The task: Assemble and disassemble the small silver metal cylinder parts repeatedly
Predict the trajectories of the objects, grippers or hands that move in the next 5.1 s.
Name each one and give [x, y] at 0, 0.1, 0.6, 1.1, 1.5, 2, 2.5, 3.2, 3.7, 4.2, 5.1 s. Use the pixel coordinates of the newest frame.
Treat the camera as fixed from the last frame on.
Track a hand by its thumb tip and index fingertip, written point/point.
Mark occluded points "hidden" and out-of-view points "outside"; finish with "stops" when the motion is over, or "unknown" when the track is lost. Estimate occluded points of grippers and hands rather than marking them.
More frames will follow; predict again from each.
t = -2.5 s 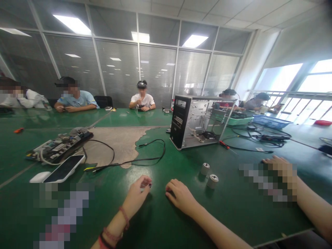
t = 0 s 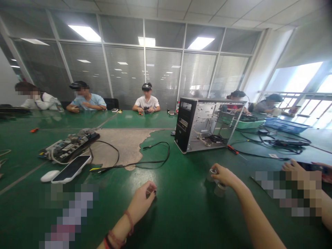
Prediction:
silver metal cylinder: [212, 175] [212, 174] [198, 168] [165, 191] [162, 194] [162, 194] [163, 194] [165, 194] [167, 194] [170, 188] [165, 196]
left hand: [155, 192]/[158, 191] [155, 192]/[158, 191] [155, 192]/[158, 191] [158, 200]/[161, 189] [159, 201]/[163, 190] [159, 202]/[163, 187] [159, 201]/[163, 186] [160, 190]/[160, 187] stops
right hand: [214, 175]/[213, 171] [213, 175]/[212, 171] [198, 169]/[197, 164] [167, 199]/[163, 186] [164, 201]/[160, 192] [163, 202]/[161, 192] [165, 202]/[162, 193] [169, 185]/[166, 186] [169, 184]/[162, 192] [172, 182]/[168, 186] [167, 192]/[168, 185]

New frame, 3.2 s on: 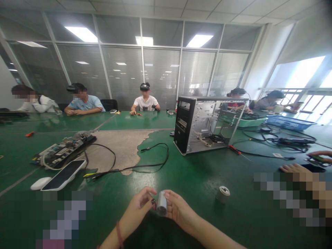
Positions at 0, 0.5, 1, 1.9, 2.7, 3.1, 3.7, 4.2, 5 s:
silver metal cylinder: [162, 203] [164, 203] [168, 197] [161, 206] [160, 205] [160, 205] [160, 208] stops
left hand: [156, 200]/[156, 196] [156, 199]/[156, 196] [156, 199]/[157, 196] [156, 201]/[157, 198] [157, 214]/[161, 197] [156, 214]/[160, 196] [157, 216]/[161, 205] [158, 216]/[163, 201] [157, 217]/[162, 208]
right hand: [166, 194]/[163, 194] [166, 192]/[158, 201] [170, 189]/[166, 194] [164, 203]/[165, 194] [162, 214]/[159, 204] [162, 214]/[160, 202] [164, 209]/[158, 207] [164, 208]/[159, 206] [162, 206]/[159, 205]

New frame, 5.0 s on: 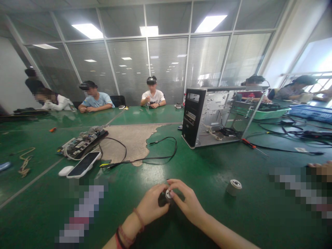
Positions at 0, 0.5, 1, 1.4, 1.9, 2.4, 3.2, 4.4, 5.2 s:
silver metal cylinder: [170, 196] [169, 195] [169, 196] [170, 197] [169, 195] [172, 192] [222, 167] [224, 170] [224, 170]
tiny metal insert: hidden hidden [176, 198] hidden hidden hidden [177, 200] [176, 199] [225, 162]
left hand: [167, 203]/[171, 195] [169, 204]/[171, 191] [169, 205]/[171, 193] [168, 199]/[169, 191] [161, 190]/[166, 193] stops
right hand: [172, 194]/[169, 193] [178, 186]/[176, 187] [179, 200]/[176, 201] [177, 199]/[172, 191] [171, 204]/[169, 192] [174, 198]/[173, 188] [221, 165]/[224, 164] [179, 203]/[177, 199] [228, 164]/[226, 163]

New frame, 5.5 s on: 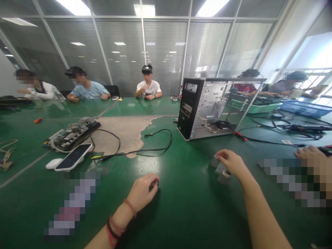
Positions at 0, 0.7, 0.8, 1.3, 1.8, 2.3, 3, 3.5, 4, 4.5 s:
silver metal cylinder: [225, 177] [225, 177] [225, 177] [224, 179] [214, 175] [166, 179] [173, 180] [171, 183] [171, 179] [171, 180]
left hand: [155, 184]/[160, 184] [152, 183]/[157, 179] [152, 182]/[156, 179] [151, 182]/[156, 179] [153, 183]/[157, 181] [152, 183]/[157, 181] [152, 180]/[157, 177] [154, 182]/[158, 179] stops
right hand: [219, 157]/[217, 157] [222, 155]/[220, 155] [222, 157]/[221, 157] [225, 181]/[221, 172] [214, 175]/[218, 166] [165, 183]/[168, 173] [175, 171]/[174, 173] [170, 173]/[166, 180] [172, 172]/[167, 178] [172, 171]/[169, 177]

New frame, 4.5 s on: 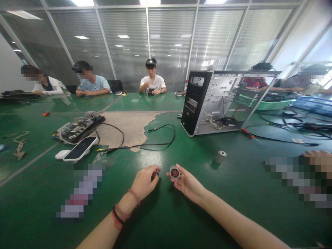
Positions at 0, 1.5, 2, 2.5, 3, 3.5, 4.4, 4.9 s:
silver metal cylinder: [174, 173] [168, 178] [168, 180] [166, 180] stops
left hand: [156, 175]/[161, 173] [166, 185]/[168, 178] [166, 185]/[168, 176] [164, 186]/[164, 182] [163, 186]/[164, 181] [163, 185]/[165, 181] [162, 187]/[166, 180] [156, 182]/[163, 177]
right hand: [175, 165]/[172, 171] [168, 186]/[165, 177] [168, 188]/[167, 172] [173, 181]/[170, 175] [169, 179]/[165, 177] [168, 178]/[166, 177] [178, 181]/[177, 182] [170, 188]/[168, 171]

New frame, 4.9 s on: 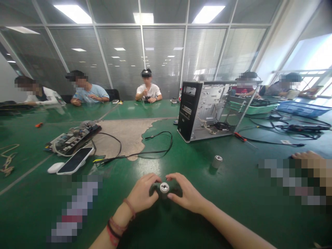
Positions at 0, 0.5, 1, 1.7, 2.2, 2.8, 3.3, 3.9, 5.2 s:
silver metal cylinder: [164, 190] [166, 191] [225, 159] [231, 180] stops
silver metal cylinder: [217, 162] [217, 162] [217, 162] [217, 162] [217, 162] [217, 162] [217, 162] [217, 162] [164, 186]
tiny metal insert: hidden hidden [175, 190] [175, 190] [176, 190] [225, 169] [233, 174] hidden hidden
left hand: [155, 192]/[162, 186] [154, 186]/[161, 180] [154, 185]/[161, 178] [154, 186]/[160, 181] [154, 186]/[160, 181] [155, 185]/[160, 182] [155, 186]/[161, 183] [156, 188]/[162, 185] [164, 193]/[165, 183]
right hand: [170, 197]/[167, 179] [165, 200]/[163, 187] [221, 162]/[225, 154] [228, 179]/[233, 170] [178, 193]/[175, 188] [226, 172]/[225, 170] [235, 176]/[234, 176] [225, 162]/[225, 159] [165, 190]/[164, 180]

